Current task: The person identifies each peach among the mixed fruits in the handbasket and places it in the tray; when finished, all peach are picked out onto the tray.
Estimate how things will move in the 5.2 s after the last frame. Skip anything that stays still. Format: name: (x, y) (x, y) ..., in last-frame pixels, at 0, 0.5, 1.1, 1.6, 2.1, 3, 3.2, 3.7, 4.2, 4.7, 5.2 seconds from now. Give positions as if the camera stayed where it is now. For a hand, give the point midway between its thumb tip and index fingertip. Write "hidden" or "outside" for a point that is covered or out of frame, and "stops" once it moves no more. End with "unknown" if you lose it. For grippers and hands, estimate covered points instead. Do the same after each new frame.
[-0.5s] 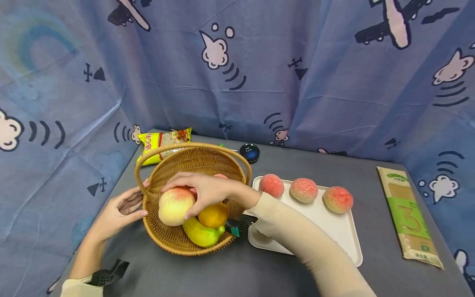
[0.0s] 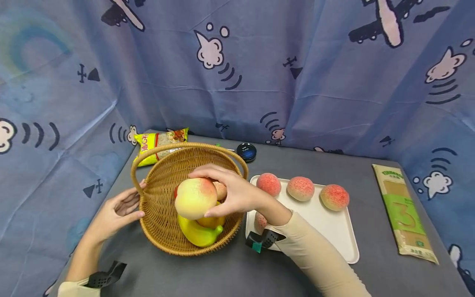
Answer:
large yellow-pink peach: (196, 198) (254, 206) (303, 218) (306, 226) (304, 226) (302, 222) stops
pale speckled pink peach: (219, 190) (219, 190) (219, 190) (219, 190) (219, 190) (219, 190) (219, 190) (219, 190) (219, 190) (208, 186) (209, 186)
right hand: (205, 196) (263, 208) (312, 218) (313, 225) (311, 222) (300, 212) (282, 209) (223, 187) (211, 175) (213, 178) (216, 179)

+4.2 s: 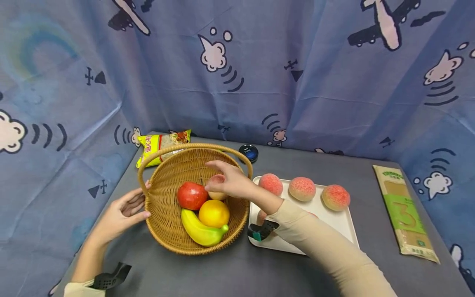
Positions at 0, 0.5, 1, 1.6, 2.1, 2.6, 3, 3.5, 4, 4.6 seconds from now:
pale speckled pink peach: (217, 188) (215, 186) (216, 187) (215, 187) (210, 178) (210, 183) (234, 194) (301, 198) (344, 219) (343, 232)
right hand: (214, 175) (216, 179) (219, 180) (221, 183) (217, 175) (218, 180) (245, 193) (313, 200) (354, 217) (351, 230)

